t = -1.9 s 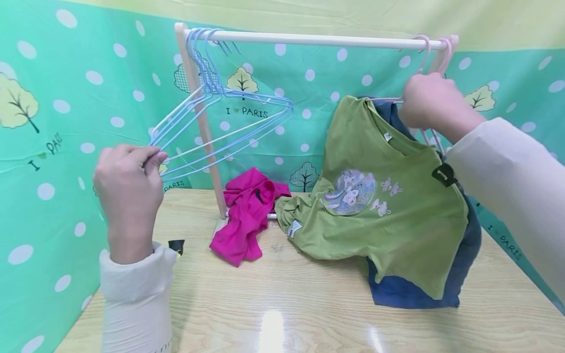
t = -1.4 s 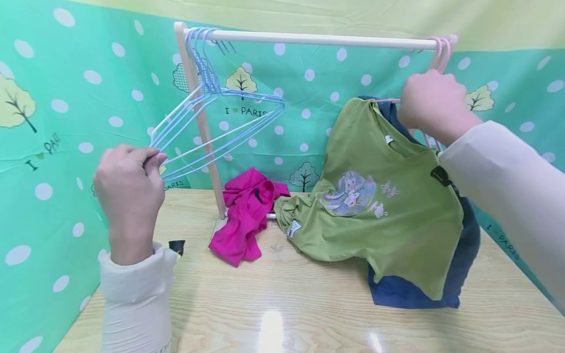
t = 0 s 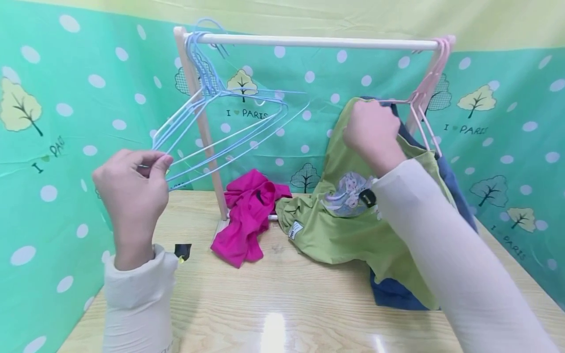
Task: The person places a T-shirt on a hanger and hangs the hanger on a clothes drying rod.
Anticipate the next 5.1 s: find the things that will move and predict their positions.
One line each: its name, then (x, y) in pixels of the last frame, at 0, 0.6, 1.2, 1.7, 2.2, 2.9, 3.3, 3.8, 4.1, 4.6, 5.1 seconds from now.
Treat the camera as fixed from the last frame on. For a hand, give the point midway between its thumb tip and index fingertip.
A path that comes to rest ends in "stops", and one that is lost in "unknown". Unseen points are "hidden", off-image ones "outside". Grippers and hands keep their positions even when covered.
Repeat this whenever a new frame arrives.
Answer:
magenta T-shirt: (250, 214) (250, 214) (250, 214) (248, 213) (247, 214) (251, 213) (261, 213) (263, 211) (263, 212) stops
light blue wire hanger: hidden (230, 117) (237, 161) (228, 173) (226, 182) (230, 180) (242, 179) (256, 178) (256, 175) (254, 179) (255, 180)

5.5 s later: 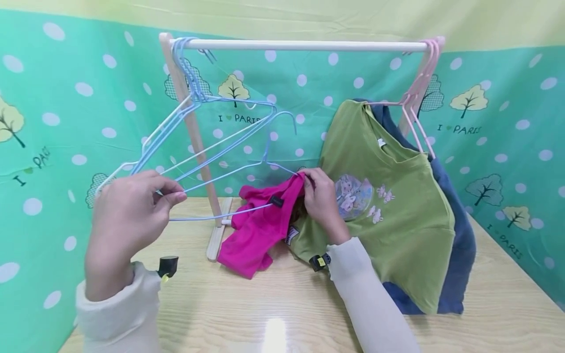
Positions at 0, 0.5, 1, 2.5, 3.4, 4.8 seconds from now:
magenta T-shirt: (260, 222) (260, 222) (260, 223) (263, 221) (272, 209) (258, 210)
light blue wire hanger: (253, 186) (265, 186) (272, 188) (290, 181) (292, 178) (305, 167)
left hand: (178, 196) (192, 196) (201, 197) (237, 192) (287, 242) (240, 204)
right hand: (297, 173) (296, 168) (292, 168) (300, 165) (306, 165) (315, 161)

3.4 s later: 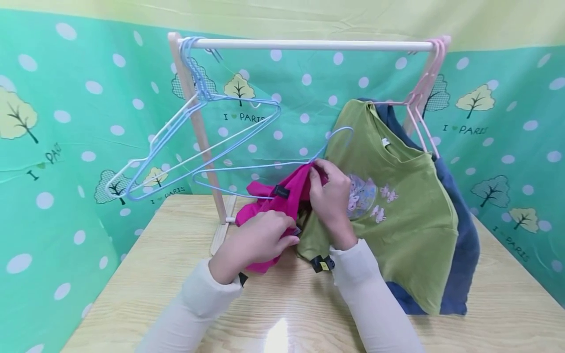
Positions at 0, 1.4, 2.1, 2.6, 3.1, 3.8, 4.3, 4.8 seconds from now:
magenta T-shirt: (275, 207) (262, 207) (252, 202) (254, 201) (256, 201) (258, 208) (258, 202) (257, 195)
light blue wire hanger: (296, 176) (308, 166) (306, 166) (307, 166) (307, 166) (312, 170) (311, 167) (316, 164)
left hand: (290, 239) (245, 201) (211, 178) (215, 175) (214, 173) (223, 196) (227, 181) (199, 174)
right hand: (310, 163) (319, 160) (317, 168) (317, 165) (317, 164) (317, 164) (319, 159) (325, 157)

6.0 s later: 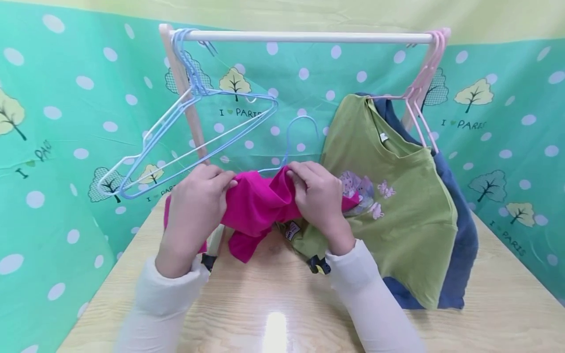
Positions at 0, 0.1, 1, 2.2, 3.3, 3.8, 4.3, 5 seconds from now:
magenta T-shirt: (256, 205) (256, 205) (239, 191) (242, 191) (239, 196) (247, 204) (247, 209) (251, 211)
light blue wire hanger: (282, 175) (282, 175) (248, 152) (238, 144) (252, 150) (269, 163) (274, 163) (267, 166)
left hand: (227, 180) (229, 179) (181, 153) (164, 162) (166, 158) (190, 169) (187, 186) (217, 177)
right hand: (288, 166) (285, 166) (311, 155) (327, 149) (304, 163) (296, 166) (300, 163) (295, 167)

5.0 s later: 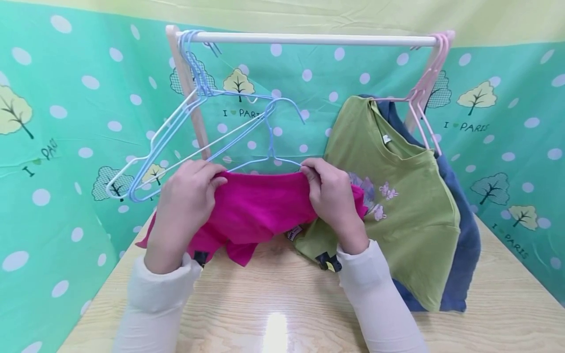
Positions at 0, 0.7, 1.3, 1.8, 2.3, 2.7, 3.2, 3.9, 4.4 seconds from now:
magenta T-shirt: (254, 211) (255, 210) (261, 214) (267, 214) (266, 220) (267, 220) (267, 207) (286, 178) (301, 172)
light blue wire hanger: (271, 167) (273, 166) (287, 171) (288, 171) (289, 176) (290, 176) (280, 147) (293, 96) (316, 73)
left hand: (221, 176) (220, 175) (234, 178) (239, 185) (242, 197) (244, 199) (228, 189) (197, 170) (211, 188)
right hand: (299, 167) (298, 166) (280, 177) (280, 169) (278, 172) (286, 167) (273, 135) (288, 83) (312, 57)

